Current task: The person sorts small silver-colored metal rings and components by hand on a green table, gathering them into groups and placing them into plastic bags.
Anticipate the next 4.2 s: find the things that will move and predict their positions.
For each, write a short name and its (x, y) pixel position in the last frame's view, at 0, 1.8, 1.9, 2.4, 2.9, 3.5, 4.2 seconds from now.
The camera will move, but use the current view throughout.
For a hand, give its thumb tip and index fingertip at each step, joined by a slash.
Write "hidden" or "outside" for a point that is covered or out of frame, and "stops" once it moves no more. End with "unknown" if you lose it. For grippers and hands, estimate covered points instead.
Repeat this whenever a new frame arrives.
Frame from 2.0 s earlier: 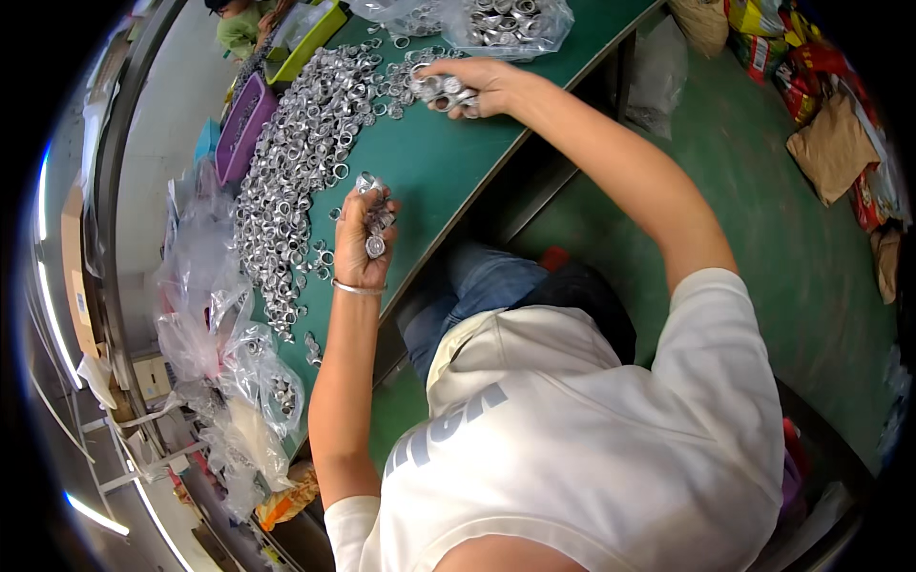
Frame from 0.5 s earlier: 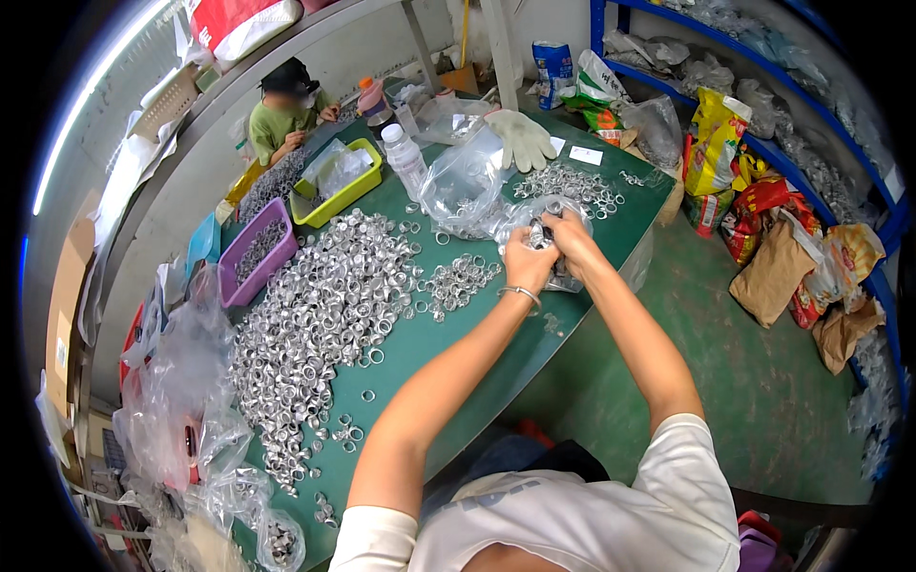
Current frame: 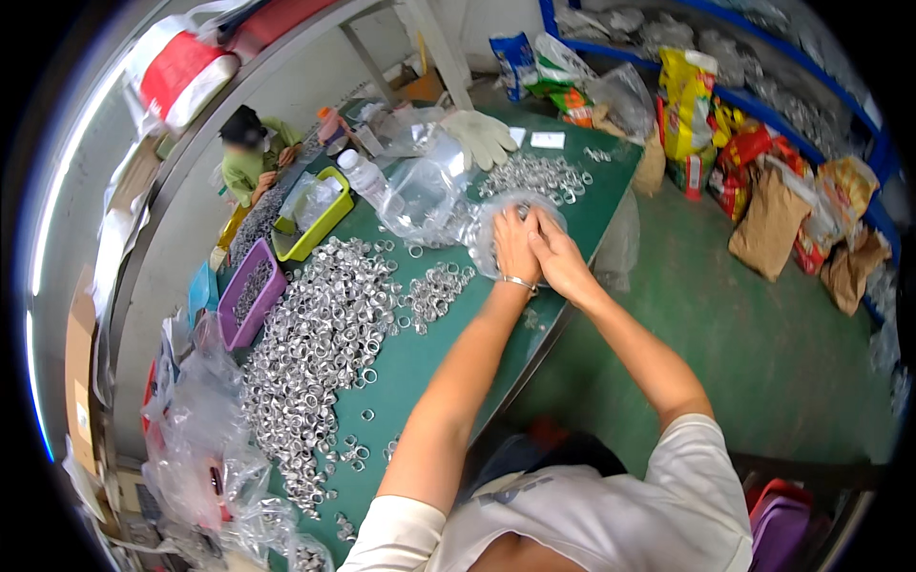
left hand: (536, 228)/(532, 212) (513, 360)/(491, 339) (513, 362)/(492, 340) (498, 358)/(484, 338) (479, 354)/(471, 335) (455, 421)/(434, 398) (390, 412)/(376, 399)
right hand: (532, 230)/(531, 209) (532, 247)/(539, 233) (532, 249)/(539, 235) (523, 244)/(532, 230) (519, 240)/(530, 226) (523, 266)/(527, 248) (394, 351)/(381, 336)

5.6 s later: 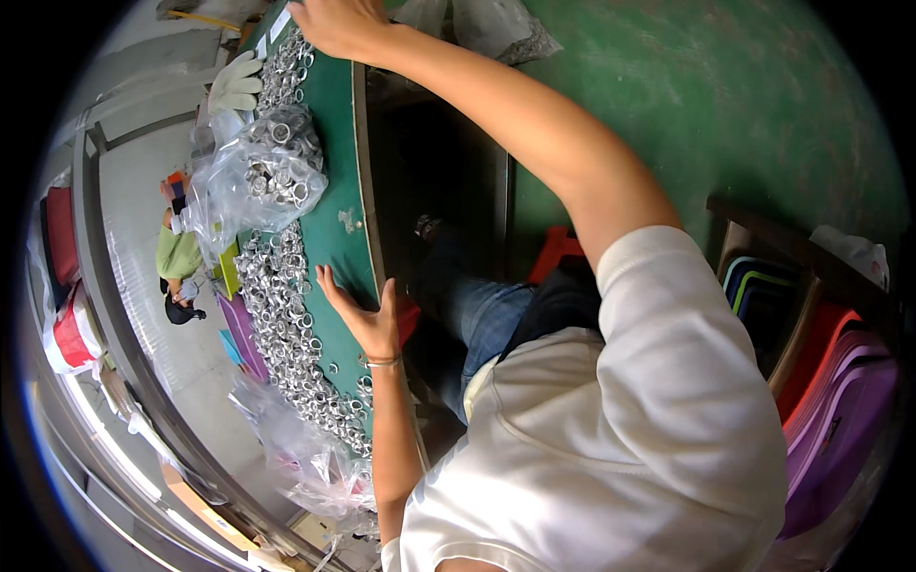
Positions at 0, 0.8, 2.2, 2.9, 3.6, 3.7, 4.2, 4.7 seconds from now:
clear plastic bag of rings: (281, 169) (281, 169) (282, 175) (269, 185) stops
silver ring with round face: hidden hidden hidden (330, 339) (343, 312) (344, 301) (322, 321) (345, 301)
left hand: (390, 283)/(327, 268) (388, 286)/(328, 271) (366, 347)/(338, 341) (348, 366)/(322, 365) (360, 368)/(335, 357) (360, 374)/(336, 362) (356, 357)/(330, 347) (377, 329)/(340, 314)
right hand: (288, 14)/outside (285, 37)/(295, 22) (271, 158)/(252, 143) (340, 343)/(326, 337) (348, 305)/(333, 313) (347, 291)/(332, 300) (332, 324)/(317, 323) (357, 301)/(334, 297)

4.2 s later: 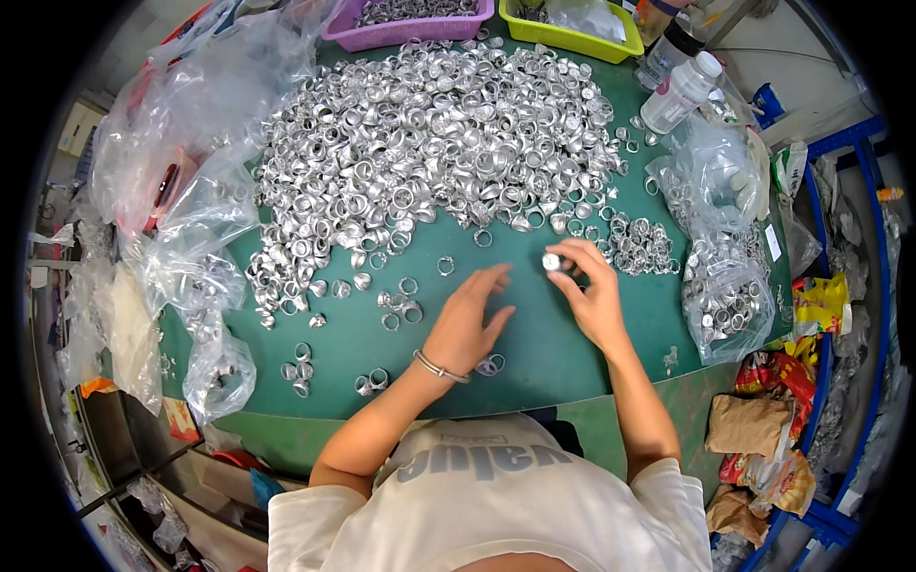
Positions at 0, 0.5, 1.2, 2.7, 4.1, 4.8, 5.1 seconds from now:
silver ring with round face: (551, 262) (575, 299) (568, 267) (576, 289) hidden hidden hidden
silver ring with round face: hidden hidden (563, 324) (548, 294) (287, 351) (272, 352) (272, 352)
left hand: (508, 317)/(512, 269) (543, 338)/(563, 294) (539, 288)/(538, 244) (545, 290)/(552, 286) (283, 359)/(279, 346) (291, 374)/(284, 351) (336, 383)/(311, 361)
right hand: (549, 279)/(550, 255) (575, 315)/(580, 285) (567, 266)/(561, 258) (575, 288)/(561, 287) (401, 350)/(394, 336) (354, 366)/(328, 345) (355, 366)/(322, 354)

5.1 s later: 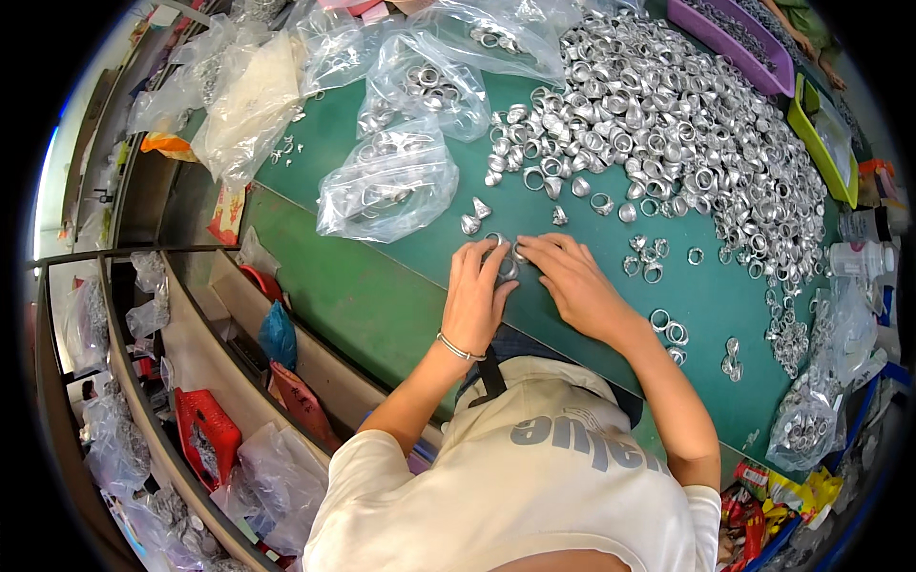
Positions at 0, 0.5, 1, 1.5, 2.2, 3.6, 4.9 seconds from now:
chunky silver ring: (567, 307) (567, 307) (582, 296) (575, 292) (477, 231) (483, 223) (483, 223)
chunky silver ring: (586, 311) (586, 311) (595, 308) (587, 300) (584, 267) (731, 332) (737, 338)
left hand: (510, 283)/(509, 246) (531, 303)/(536, 255) (535, 295)/(538, 256) (560, 304)/(575, 280) (481, 243)/(477, 220) (557, 285)/(571, 264) (624, 309)/(638, 293)
right hand: (549, 280)/(527, 247) (584, 336)/(581, 292) (584, 317)/(588, 299) (584, 308)/(583, 284) (583, 285)/(582, 260) (724, 337)/(734, 337) (653, 341)/(663, 310)

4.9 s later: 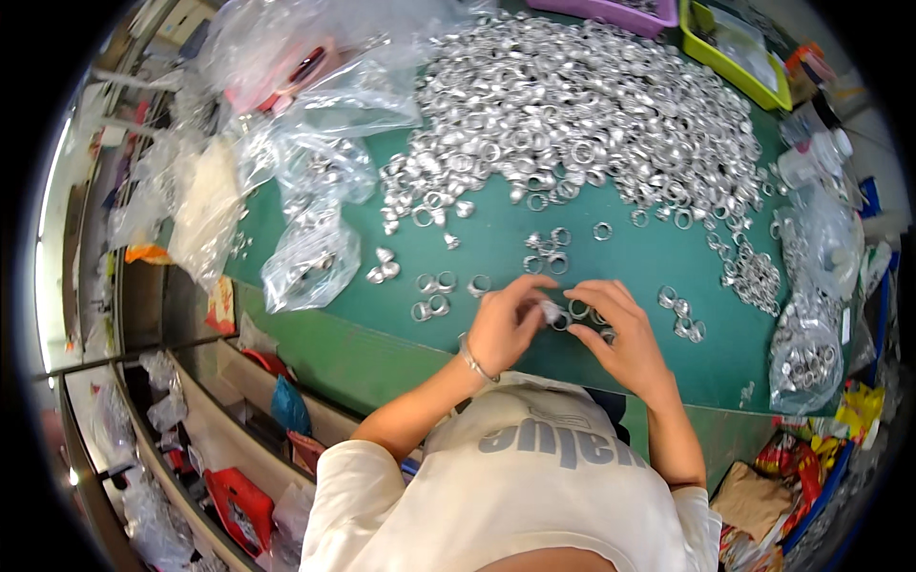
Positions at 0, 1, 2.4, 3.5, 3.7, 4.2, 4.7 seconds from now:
chunky silver ring: (550, 310) (394, 260) hidden hidden hidden hidden hidden
silver ring with round face: hidden (517, 299) (506, 258) (491, 223) (496, 244) (405, 257) hidden
left hand: (540, 306)/(550, 286) (391, 266)/(391, 248) (419, 242)/(404, 213) (408, 257)/(390, 231) (405, 230)/(398, 211) (373, 278)/(366, 250) (417, 270)/(408, 246)
right hand: (574, 329)/(572, 296) (524, 316)/(521, 301) (508, 272)/(497, 249) (490, 228)/(475, 215) (491, 240)/(481, 231) (416, 250)/(410, 249) (528, 244)/(519, 232)

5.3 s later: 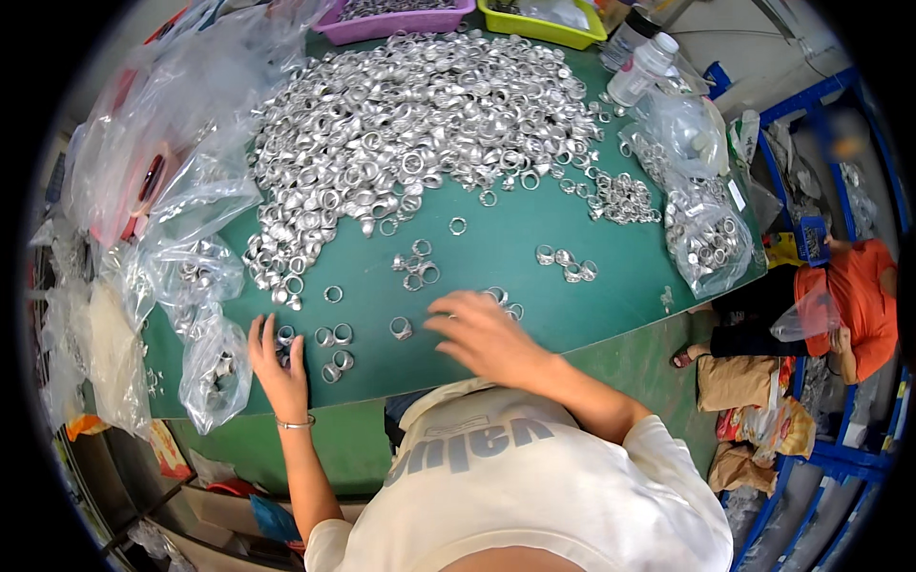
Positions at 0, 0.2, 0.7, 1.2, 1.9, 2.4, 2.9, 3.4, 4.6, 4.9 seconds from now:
bunch of silver signet rings: (283, 347) (285, 352) (261, 344) (304, 322) (492, 324) (497, 320) (498, 322) (508, 327) (557, 308) (557, 310)
bunch of silver rings: (567, 263) (567, 263) (571, 264) (576, 265) (591, 293) (600, 305) (603, 310) (612, 319) (611, 336) (612, 337)
left hand: (296, 337)/(272, 316) (296, 341)/(275, 319) (264, 329)/(258, 325) (287, 296)/(303, 271) (475, 288)/(503, 287) (486, 289)/(509, 287) (489, 291)/(511, 288) (505, 299)/(520, 291) (586, 313)/(588, 302) (587, 318)/(590, 301)
right hand: (450, 346)/(438, 322) (551, 294)/(565, 250) (522, 271)/(533, 258) (585, 237)/(574, 233) (608, 265)/(580, 247) (606, 267)/(588, 264) (610, 270)/(600, 276) (615, 286)/(603, 285) (607, 309)/(589, 307) (608, 310)/(587, 307)

